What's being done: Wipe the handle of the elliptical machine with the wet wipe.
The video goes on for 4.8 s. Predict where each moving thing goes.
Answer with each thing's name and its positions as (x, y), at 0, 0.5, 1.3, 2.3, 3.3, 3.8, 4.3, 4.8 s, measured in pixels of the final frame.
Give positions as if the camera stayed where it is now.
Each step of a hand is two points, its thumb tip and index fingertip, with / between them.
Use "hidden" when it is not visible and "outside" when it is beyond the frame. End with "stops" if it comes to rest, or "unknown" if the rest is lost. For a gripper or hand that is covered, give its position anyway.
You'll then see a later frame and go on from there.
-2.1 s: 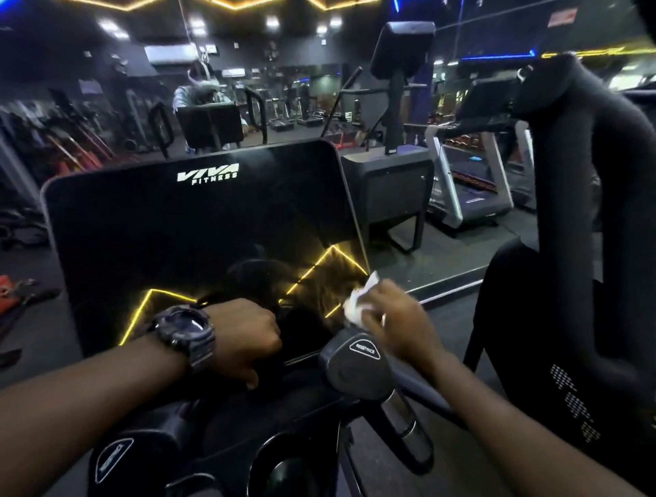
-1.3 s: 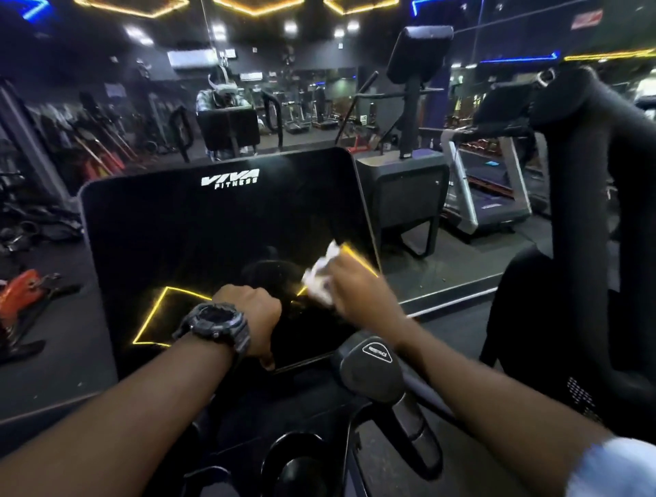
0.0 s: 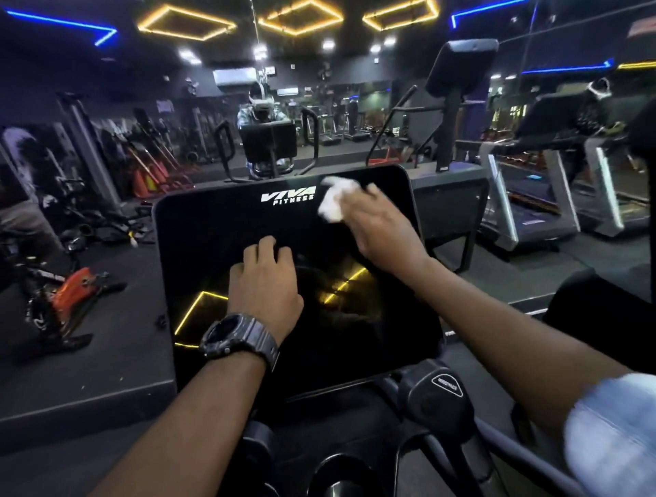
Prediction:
white wet wipe: (336, 198) (401, 171) (436, 373) (326, 268) outside outside hidden outside
left hand: (286, 285)/(286, 249) (313, 297)/(307, 258) (362, 327)/(374, 291) (306, 287)/(298, 257) unknown
right hand: (358, 220)/(341, 201) (406, 189)/(402, 173) (430, 375)/(421, 377) (356, 277)/(329, 270) outside outside outside outside

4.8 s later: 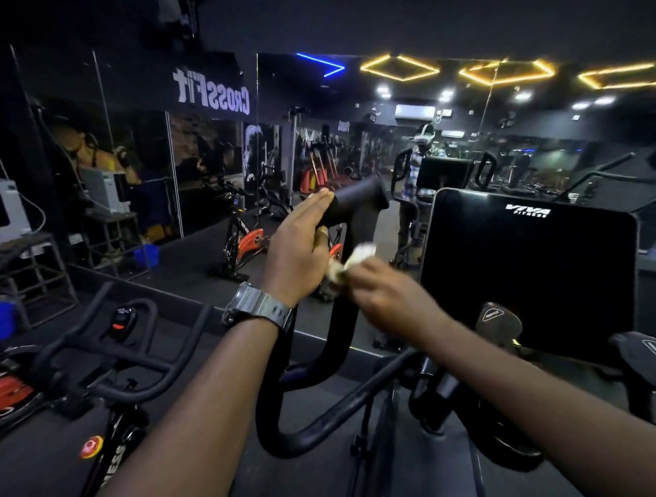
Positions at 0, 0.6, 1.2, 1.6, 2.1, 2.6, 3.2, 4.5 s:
white wet wipe: (351, 262) (357, 216) (318, 358) (352, 317) (363, 304) (369, 278) (339, 250) (287, 236)
left hand: (318, 229)/(327, 191) (291, 262)/(297, 224) (279, 298)/(290, 265) (328, 307)/(336, 276) (333, 300)/(339, 273) (337, 303)/(346, 275) (327, 312)/(330, 300) (272, 254)/(277, 218)
right hand: (349, 291)/(338, 279) (339, 236)/(345, 222) (324, 376)/(322, 364) (358, 333)/(347, 311) (366, 313)/(360, 292) (359, 290)/(353, 276) (370, 215)/(341, 224) (291, 255)/(287, 250)

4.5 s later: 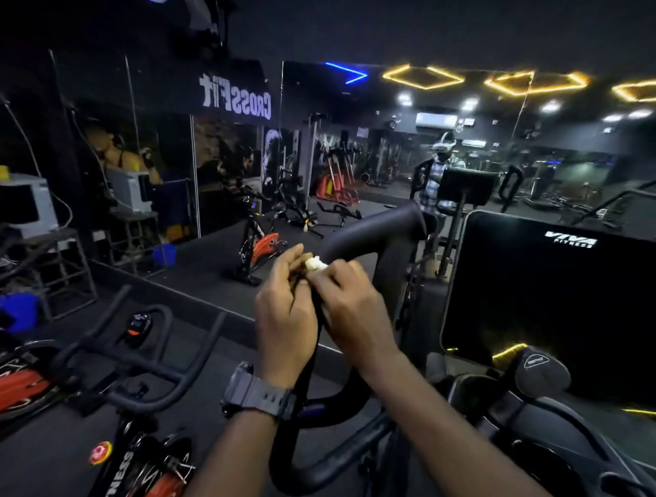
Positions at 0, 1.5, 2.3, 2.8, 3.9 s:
white wet wipe: (315, 265) (300, 348) (298, 390) (293, 402) (282, 446)
left hand: (298, 285)/(304, 246) (280, 299)/(296, 285) (283, 367)/(289, 335) (280, 398)/(285, 369) (279, 399)/(286, 378)
right hand: (318, 287)/(313, 281) (323, 362)/(312, 351) (309, 399)/(310, 385) (315, 414)/(312, 397) (285, 456)/(278, 450)

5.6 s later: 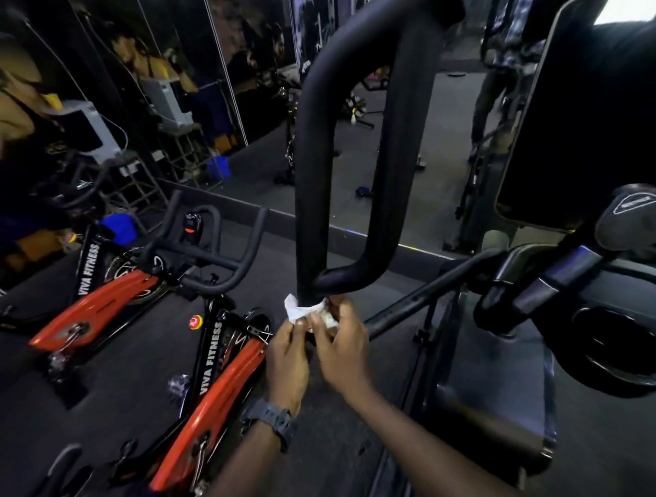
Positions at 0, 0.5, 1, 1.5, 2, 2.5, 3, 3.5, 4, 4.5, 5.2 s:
white wet wipe: (309, 312) (322, 343) (348, 350) (389, 319) (447, 277) (410, 296) (392, 312) (356, 331) (311, 352) (297, 349) (291, 302)
left hand: (302, 319)/(317, 318) (327, 352)/(331, 344) (344, 363)/(341, 339) (385, 356)/(385, 333) (381, 320)/(382, 304) (385, 335)/(378, 323) (359, 360)/(354, 349) (331, 378)/(338, 349) (274, 315)/(305, 320) (255, 324)/(317, 328) (232, 279)/(302, 295)
right hand: (318, 311)/(324, 297) (336, 339)/(327, 326) (359, 353)/(351, 325) (396, 322)/(387, 301) (453, 267)/(446, 266) (413, 299)/(428, 281) (408, 308)/(381, 302) (368, 330)/(340, 320) (307, 340)/(301, 346) (304, 355)/(297, 336) (300, 313)/(293, 300)

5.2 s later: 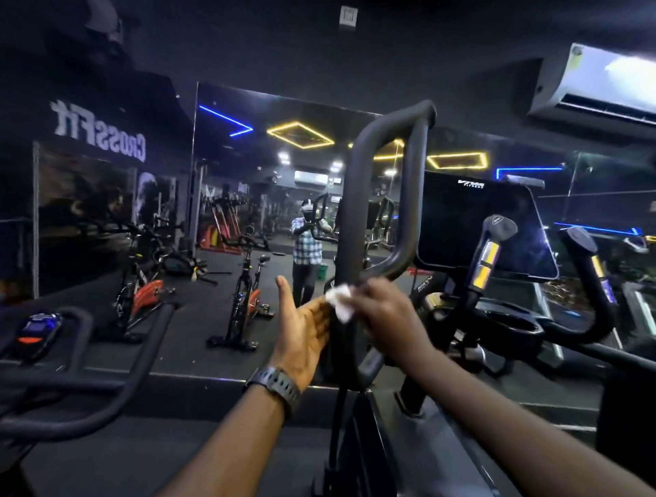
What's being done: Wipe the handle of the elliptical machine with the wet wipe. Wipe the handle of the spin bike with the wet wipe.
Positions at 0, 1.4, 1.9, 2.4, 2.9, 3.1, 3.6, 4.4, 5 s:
white wet wipe: (340, 302) (408, 154) (397, 182) (350, 264) (287, 266) (215, 298) (122, 373) (128, 376) (136, 356)
left hand: (285, 277)/(349, 294) (330, 178)/(370, 214) (322, 188)/(363, 214) (311, 196)/(361, 223) (225, 220)/(284, 251) (112, 238)/(183, 264) (35, 334)/(94, 345) (117, 384)/(124, 370) (131, 361)/(126, 347)
right hand: (353, 309)/(341, 301) (419, 168)/(411, 159) (413, 196)/(403, 184) (359, 274)/(349, 262) (289, 271)/(287, 265) (218, 302)/(216, 304) (123, 373)/(119, 372) (137, 375)/(135, 377) (143, 355)/(137, 357)

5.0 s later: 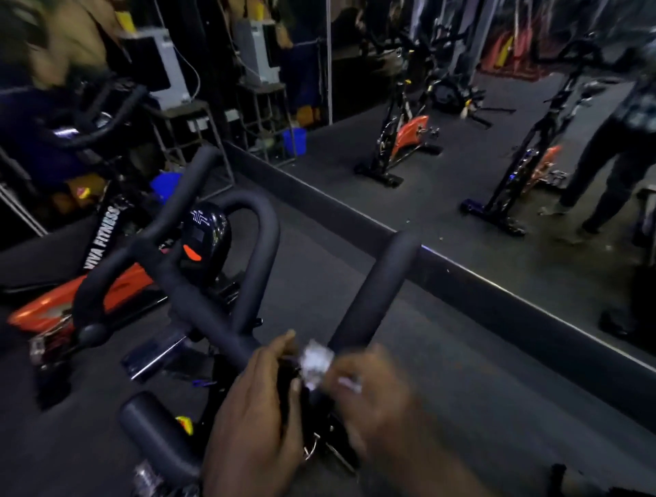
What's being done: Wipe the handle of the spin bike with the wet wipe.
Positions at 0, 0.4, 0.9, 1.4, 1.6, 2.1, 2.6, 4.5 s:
white wet wipe: (317, 364) (333, 361) (383, 247) (324, 370) (381, 260) (333, 363) (409, 232) (269, 342)
left hand: (301, 382)/(301, 333) (330, 379)/(314, 321) (332, 360)/(336, 323) (322, 377)/(327, 329) (329, 367)/(336, 319) (323, 254)/(349, 265) (367, 254)/(379, 270) (324, 398)/(305, 387)
right hand: (331, 363)/(317, 368) (352, 359)/(336, 350) (397, 266)/(387, 234) (328, 403)/(314, 398) (411, 268)/(396, 237) (350, 384)/(336, 378) (427, 246)/(415, 229) (266, 342)/(257, 338)

